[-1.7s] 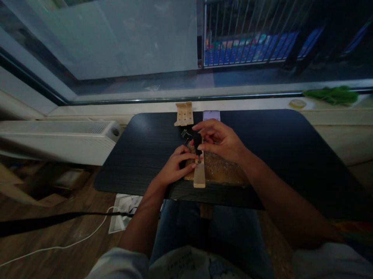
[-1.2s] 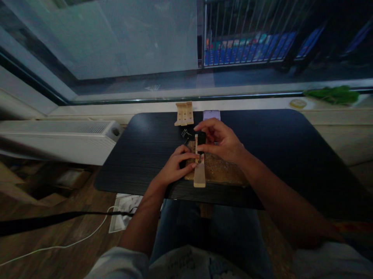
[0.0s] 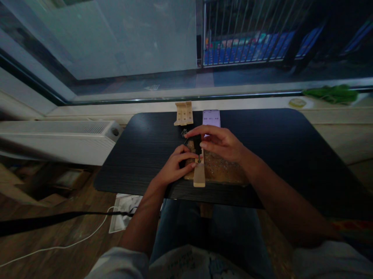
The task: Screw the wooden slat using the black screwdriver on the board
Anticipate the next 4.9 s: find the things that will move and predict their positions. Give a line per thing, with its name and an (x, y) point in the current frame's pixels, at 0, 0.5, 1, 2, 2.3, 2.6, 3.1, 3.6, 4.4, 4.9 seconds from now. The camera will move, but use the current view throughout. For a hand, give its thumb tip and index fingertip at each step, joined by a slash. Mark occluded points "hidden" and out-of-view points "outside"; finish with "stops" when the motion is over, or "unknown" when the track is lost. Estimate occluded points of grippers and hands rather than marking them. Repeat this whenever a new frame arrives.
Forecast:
right hand: (198, 146)/(187, 136) (200, 146)/(190, 136) (196, 151)/(190, 130) (194, 151)/(193, 129) (192, 150)/(192, 131) (193, 151)/(192, 135) (198, 147)/(190, 137) (195, 151)/(189, 130) (194, 152)/(193, 130) (192, 148)/(189, 140)

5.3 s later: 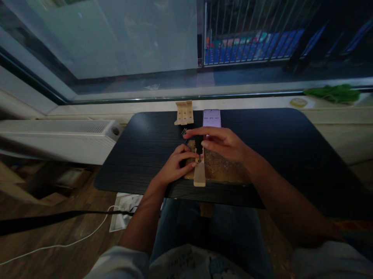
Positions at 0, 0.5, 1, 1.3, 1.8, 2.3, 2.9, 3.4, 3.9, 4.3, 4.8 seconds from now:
right hand: (200, 144)/(185, 134) (196, 150)/(191, 130) (195, 151)/(194, 132) (194, 151)/(194, 132) (193, 145)/(192, 133) (194, 147)/(191, 136) (201, 147)/(190, 133) (197, 152)/(193, 133) (195, 150)/(194, 133) (197, 145)/(193, 135) (201, 148)/(191, 132)

